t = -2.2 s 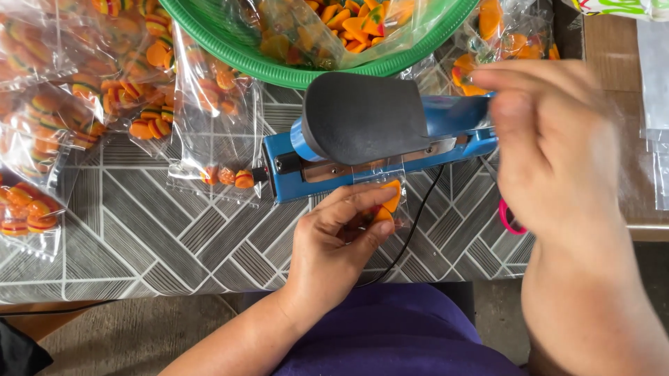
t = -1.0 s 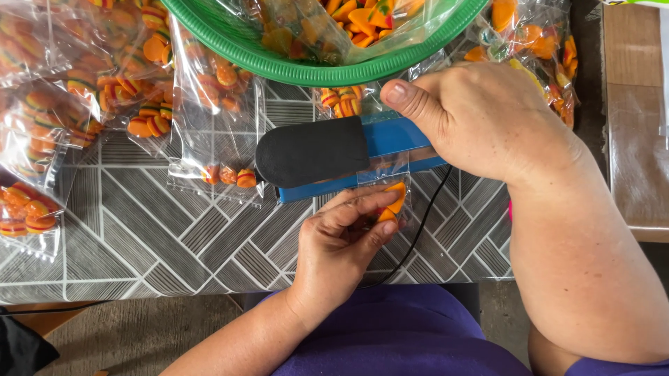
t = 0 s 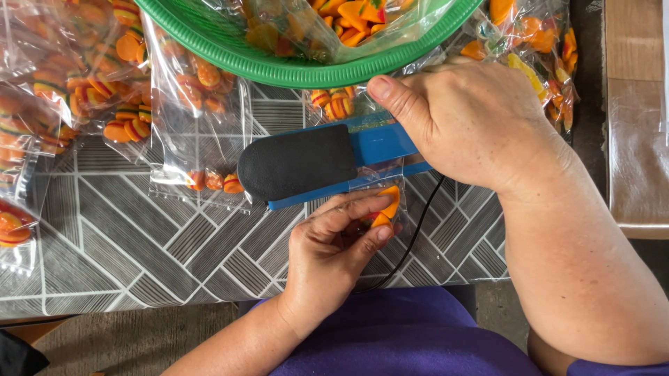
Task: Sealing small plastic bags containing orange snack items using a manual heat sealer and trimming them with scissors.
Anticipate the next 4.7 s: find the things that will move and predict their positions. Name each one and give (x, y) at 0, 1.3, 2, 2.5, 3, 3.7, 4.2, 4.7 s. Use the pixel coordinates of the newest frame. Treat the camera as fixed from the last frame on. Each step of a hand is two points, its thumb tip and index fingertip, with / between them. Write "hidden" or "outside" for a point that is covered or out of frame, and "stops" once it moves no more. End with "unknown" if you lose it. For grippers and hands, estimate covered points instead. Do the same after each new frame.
blue heat sealer with black handle: (364, 155) (388, 146) (388, 146) (388, 146) (379, 151) (372, 156) (367, 159) (368, 159)
small clear bag of orange triangular candies: (383, 205) (382, 214) (391, 230) (385, 219) stops
left hand: (392, 231)/(390, 202) (392, 237)/(388, 204) (397, 253)/(387, 252) (387, 240)/(373, 222) (387, 239)/(367, 177) (392, 237)/(369, 178) (395, 241)/(371, 173) (395, 241)/(391, 201)
right hand: (377, 83)/(435, 136) (455, 208)/(452, 207) (402, 206)/(386, 200) (418, 194)/(414, 177) (446, 80)/(414, 96) (370, 88)/(438, 146) (344, 90)/(418, 161) (338, 98)/(419, 150)

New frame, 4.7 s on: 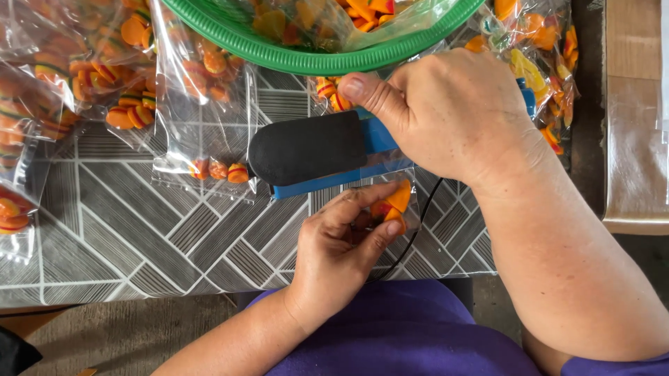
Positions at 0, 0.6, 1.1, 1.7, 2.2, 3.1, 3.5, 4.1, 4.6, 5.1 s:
blue heat sealer with black handle: (374, 144) (380, 144) (378, 146) (380, 147) (379, 146) (388, 145) (398, 131) stops
left hand: (400, 225)/(396, 186) (400, 223)/(402, 195) (401, 223)/(400, 192) (401, 221)/(400, 191) (401, 220)/(398, 188) (409, 227)/(407, 188) (413, 234)/(407, 199) (408, 236)/(411, 211) (408, 235)/(408, 192) (407, 235)/(409, 195)
right hand: (346, 82)/(425, 137) (347, 85)/(421, 138) (345, 89)/(415, 136) (345, 93)/(392, 107) (348, 92)/(393, 103) (366, 79)/(425, 135) (537, 133)/(573, 108) (452, 190)/(427, 140) (438, 183)/(419, 135) (435, 177)/(423, 135)

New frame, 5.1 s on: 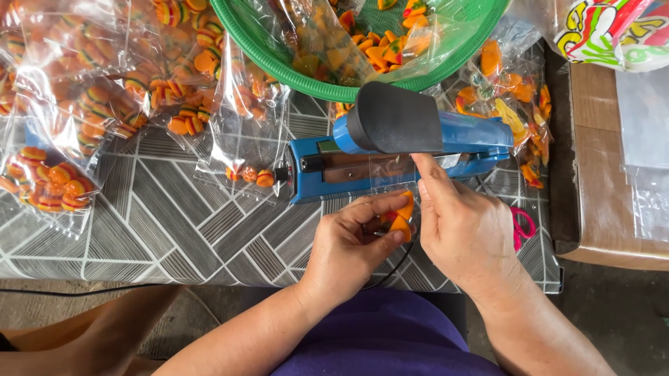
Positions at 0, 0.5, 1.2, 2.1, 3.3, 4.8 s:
left hand: (403, 234)/(406, 200) (403, 235)/(405, 210) (407, 237)/(406, 214) (406, 236)/(400, 229) (327, 162)/(341, 137) (368, 154)/(383, 145)
right hand: (428, 187)/(418, 151) (412, 199)/(376, 156) (443, 191)/(419, 156) (595, 356)/(602, 352) (411, 203)/(385, 195) (407, 192)/(386, 189)

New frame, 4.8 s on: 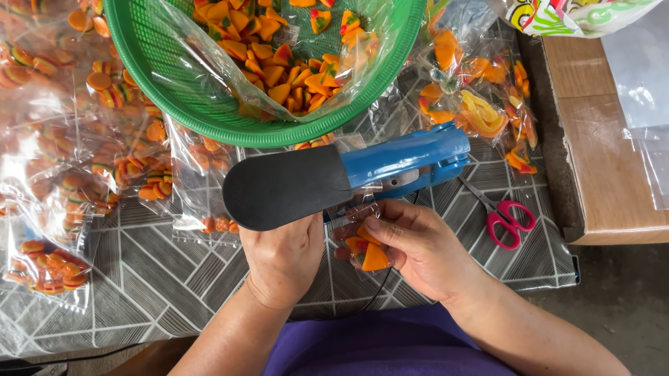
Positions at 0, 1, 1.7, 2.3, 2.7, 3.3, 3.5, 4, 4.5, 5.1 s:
small clear bag of orange triangular candies: (366, 244) (367, 245) (369, 243) (368, 246) (338, 249) (330, 259) (304, 245) (307, 250) stops
left hand: (313, 191)/(326, 179) (316, 208)/(315, 192) (322, 203)/(316, 191) (333, 209)/(321, 180) (319, 257)/(319, 258) (327, 263)/(327, 257) (314, 263)/(312, 258) (311, 263)/(310, 258) (305, 258)/(305, 253) (310, 264)/(308, 257)
right hand: (362, 221)/(345, 218) (372, 222)/(351, 217) (370, 221)/(354, 218) (370, 227)/(352, 222) (351, 272)/(338, 262) (350, 261)/(344, 252) (379, 216)/(378, 186) (376, 244)/(369, 229) (366, 211)/(358, 195) (386, 215)/(375, 175)

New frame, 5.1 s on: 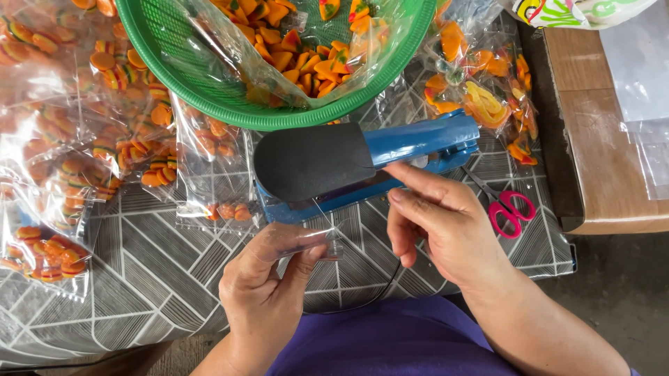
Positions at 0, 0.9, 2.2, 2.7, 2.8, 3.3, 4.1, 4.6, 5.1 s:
small clear bag of orange triangular candies: (317, 234) (355, 231) (372, 237) (383, 244) (371, 251) (377, 255) (401, 270) (389, 268) (380, 263)
pink-handled scissors: (500, 204) (500, 204) (500, 204) (500, 204) (498, 206) (496, 258) (454, 300) (479, 286) (481, 225)
left hand: (321, 244)/(319, 237) (360, 243)/(357, 223) (373, 249)/(356, 218) (377, 243)/(374, 241) (370, 237)/(370, 237) (378, 245)/(379, 246) (400, 257)/(402, 266) (393, 253)/(394, 257) (382, 248)/(383, 246)
right hand: (394, 198)/(381, 161) (384, 237)/(380, 237) (387, 243)/(388, 214) (442, 232)/(445, 218) (510, 233)/(515, 205) (504, 276)/(487, 235) (438, 353)/(420, 290) (446, 315)/(454, 280) (472, 238)/(468, 215)

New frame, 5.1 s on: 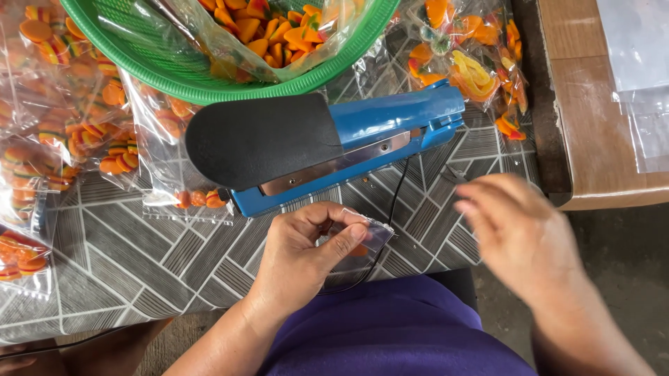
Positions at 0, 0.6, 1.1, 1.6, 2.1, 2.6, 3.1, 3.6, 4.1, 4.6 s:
blue heat sealer with black handle: (336, 146) (336, 146) (336, 146) (336, 146) (330, 148) (321, 154) (324, 157) (329, 154) stops
small clear bag of orange triangular candies: (363, 245) (356, 259) (360, 246) (344, 216) (344, 211) (347, 207) stops
left hand: (365, 229)/(366, 228) (357, 231)/(357, 230) (363, 233)/(360, 227) (350, 214)/(356, 211) (350, 207)/(356, 203) (353, 204)/(360, 202) (356, 204)/(363, 205) (357, 206)/(364, 202) (363, 212)/(365, 207) (362, 212)/(364, 205)
right hand: (459, 215)/(456, 192) (510, 183)/(501, 197) (376, 210)/(374, 217) (429, 160)/(433, 151) (344, 74)/(334, 111) (296, 102)/(377, 132) (292, 95)/(371, 135) (293, 106)/(363, 134) (297, 105)/(355, 132) (297, 105)/(357, 139)

